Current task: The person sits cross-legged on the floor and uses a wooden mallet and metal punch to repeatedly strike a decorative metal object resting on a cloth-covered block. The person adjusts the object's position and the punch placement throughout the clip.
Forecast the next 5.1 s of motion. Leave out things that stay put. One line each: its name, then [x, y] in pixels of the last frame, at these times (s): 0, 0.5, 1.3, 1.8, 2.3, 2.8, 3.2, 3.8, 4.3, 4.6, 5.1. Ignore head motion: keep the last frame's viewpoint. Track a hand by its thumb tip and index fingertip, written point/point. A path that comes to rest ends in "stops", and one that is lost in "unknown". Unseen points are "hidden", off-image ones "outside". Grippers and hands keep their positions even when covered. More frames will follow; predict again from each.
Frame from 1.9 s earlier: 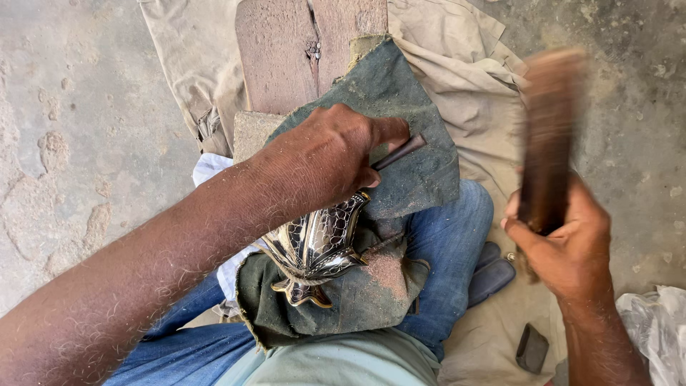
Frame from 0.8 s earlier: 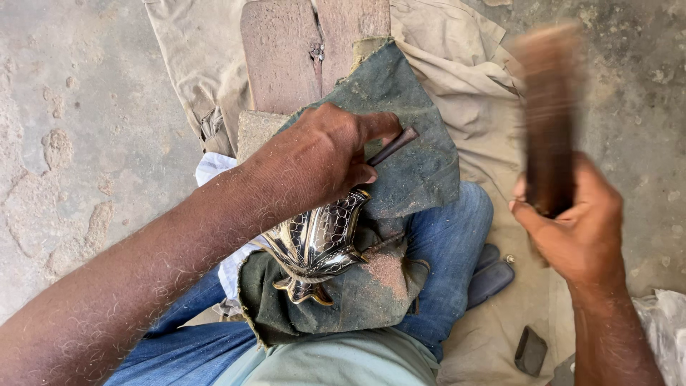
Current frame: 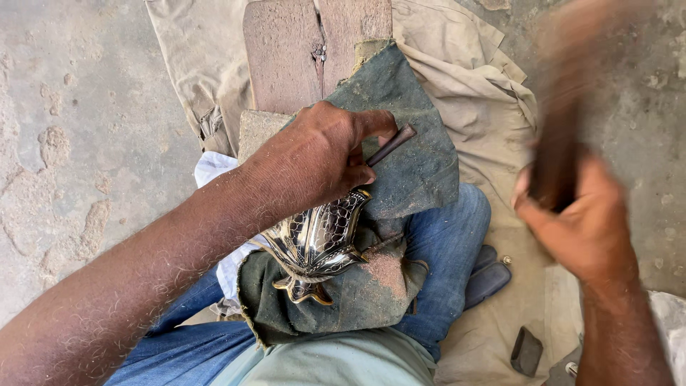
wooden mallet stick: [563, 123] [569, 124] [603, 126] [521, 184] [491, 248] [625, 178] [537, 151] [531, 126] [498, 139] [479, 155] [483, 153]
metal punch: [389, 147] [385, 144] [382, 138] [362, 111] [333, 128] [378, 145] [382, 157] [374, 147] stops
left hand: [367, 179]/[394, 125] [372, 177]/[394, 122] [373, 172]/[391, 116] [353, 159]/[358, 122] [341, 164]/[337, 124] [371, 178]/[377, 131] [375, 179]/[396, 134] [372, 177]/[374, 131] [373, 173]/[378, 125] [369, 175]/[376, 133] [372, 177]/[378, 134]
right hand: [512, 195]/[527, 162] [518, 194]/[537, 152] [526, 183]/[557, 135] [489, 226]/[504, 202] [471, 262]/[478, 232] [522, 245]/[547, 216] [556, 221]/[572, 179] [538, 195]/[554, 142] [528, 200]/[538, 144] [526, 209]/[526, 159] [523, 207]/[525, 162]

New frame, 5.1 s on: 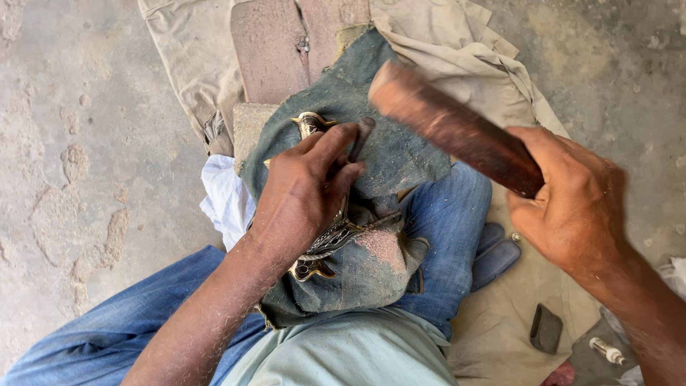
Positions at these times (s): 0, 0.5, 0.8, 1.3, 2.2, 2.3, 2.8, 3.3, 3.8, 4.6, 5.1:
wooden mallet stick: [472, 137] [493, 121] [462, 155] [468, 135] [504, 132] [460, 163] [509, 147] [519, 156] [449, 189] [543, 165] [461, 183]
metal punch: [358, 142] [356, 147] [356, 158] [357, 151] [363, 158] [362, 163] [376, 167] [379, 168] [379, 172] [379, 177] [385, 180]
left hand: [360, 171]/[359, 129] [355, 173]/[357, 138] [356, 179]/[358, 150] [356, 178]/[359, 143] [363, 183]/[364, 155] [365, 182]/[365, 158] [372, 185]/[370, 165] [371, 189]/[369, 169] [367, 193]/[366, 175] [369, 198]/[371, 176] [373, 202]/[377, 177]
right hand: [518, 187]/[513, 142] [505, 181]/[518, 142] [510, 190]/[495, 150] [504, 178]/[503, 131] [499, 179]/[515, 166] [508, 194]/[505, 158] [506, 186]/[518, 157] [500, 198]/[508, 185] [490, 224]/[485, 192] [496, 208]/[515, 187] [489, 224]/[494, 203]

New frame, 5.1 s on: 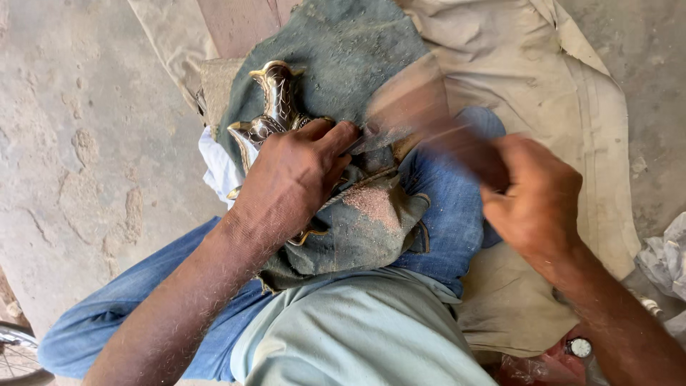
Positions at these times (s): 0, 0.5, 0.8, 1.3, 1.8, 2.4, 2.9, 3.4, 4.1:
wooden mallet stick: [450, 134] [470, 169] [465, 195] [481, 194] [499, 201] [596, 290] [607, 272] [529, 245] [613, 237]
metal punch: [358, 139] [312, 147] [310, 254] [284, 206] [329, 164] [382, 199] [385, 202] [389, 194] [383, 190]
left hand: [347, 165]/[349, 137] [310, 179]/[304, 170] [330, 263]/[316, 255] [315, 222]/[303, 216] [330, 191]/[335, 148] [359, 192]/[416, 186] [358, 198]/[408, 187] [365, 210]/[406, 182] [356, 210]/[407, 181]
right hand: [486, 177]/[487, 152] [460, 221]/[464, 198] [443, 230]/[450, 206] [455, 227]/[463, 202] [474, 240]/[492, 201] [487, 277]/[513, 270] [494, 269]/[513, 264] [504, 269]/[522, 266] [512, 250]/[535, 248]

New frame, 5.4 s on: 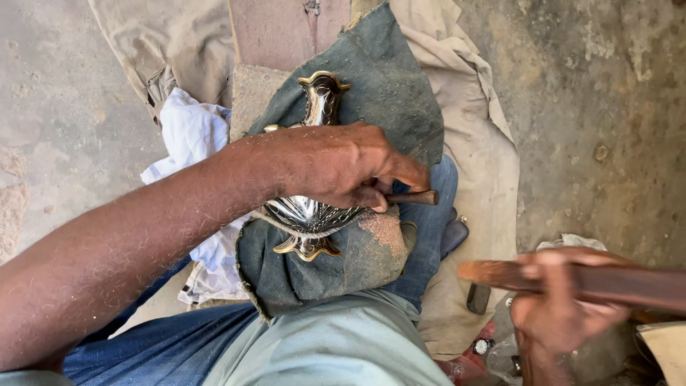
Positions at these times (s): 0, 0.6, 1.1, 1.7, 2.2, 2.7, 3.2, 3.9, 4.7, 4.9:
wooden mallet stick: [590, 282] [440, 257] [437, 256] [428, 253] [424, 253] [463, 242] [474, 231] [494, 225] [475, 213] [449, 208]
metal punch: [409, 198] [284, 191] [282, 199] [325, 152] [239, 140] [350, 184] [348, 206] [358, 209] [356, 200] [357, 201]
thin beige rope: [316, 235] [316, 235] [329, 220] [348, 167] [316, 151] [320, 160] stops
left hand: [388, 214]/[436, 189] [286, 225]/[290, 191] [274, 225]/[277, 198] [301, 161]/[315, 148] [236, 152]/[250, 137] [352, 224]/[344, 201] [345, 229]/[357, 200] [340, 226]/[362, 199] [342, 222]/[357, 191] [348, 219]/[361, 188]
right hand: [527, 252]/[541, 246] [414, 274]/[424, 266] [411, 269]/[420, 260] [404, 264]/[412, 257] [400, 265]/[408, 258] [421, 284]/[436, 259] [433, 278]/[447, 257] [449, 251]/[463, 237] [439, 243]/[453, 218] [439, 247]/[455, 218]

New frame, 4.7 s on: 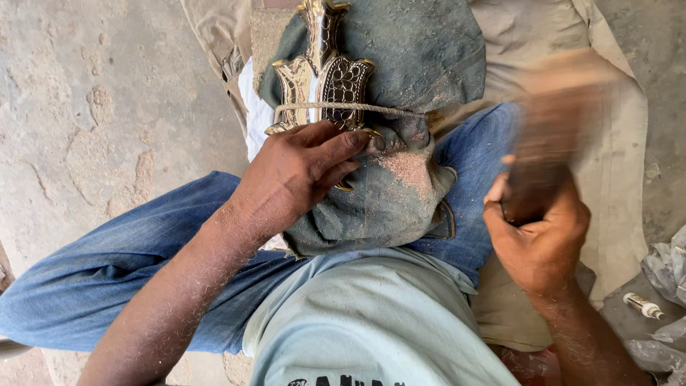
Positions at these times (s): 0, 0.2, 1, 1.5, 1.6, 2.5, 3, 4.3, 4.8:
wooden mallet stick: [547, 150] [502, 146] [508, 177] [502, 168] [500, 169] [578, 155] [533, 135] [525, 124] [654, 67]
metal punch: [369, 146] [365, 146] [283, 129] [298, 133] [311, 140] [356, 143] [362, 145] [352, 133] [349, 128]
left hand: [355, 172]/[367, 136] [357, 167]/[368, 130] [305, 158]/[301, 144] [313, 154]/[311, 138] [323, 162]/[323, 140] [340, 166]/[356, 130] [345, 165]/[363, 131] [344, 155]/[361, 111] [343, 156]/[355, 103]
right hand: [495, 194]/[512, 160] [491, 198]/[509, 159] [469, 208]/[483, 179] [463, 210]/[477, 178] [465, 210]/[477, 179] [475, 209]/[494, 177] [495, 192]/[517, 174] [520, 178]/[539, 160] [532, 161]/[560, 133]

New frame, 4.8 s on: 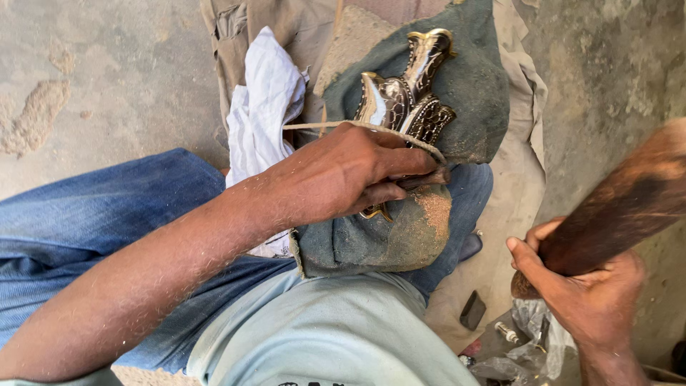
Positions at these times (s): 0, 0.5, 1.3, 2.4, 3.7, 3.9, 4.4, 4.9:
wooden mallet stick: [606, 220] [525, 217] [634, 156] [537, 161] [555, 260] [563, 243] [497, 254] [544, 251]
metal punch: [422, 180] [418, 175] [405, 163] [387, 155] [453, 167] [447, 168] [456, 195] [454, 201]
left hand: [403, 201]/[439, 163] [405, 193]/[437, 156] [394, 191]/[411, 154] [381, 183]/[391, 145] [430, 192]/[461, 160] [428, 190]/[450, 160] [439, 208]/[472, 183] [439, 212]/[463, 191]
right hand: [512, 246]/[534, 234] [524, 252]/[544, 238] [529, 227]/[555, 204] [556, 211]/[570, 183] [459, 287]/[479, 265] [474, 279]/[500, 264] [455, 279]/[478, 271] [476, 269]/[499, 263]

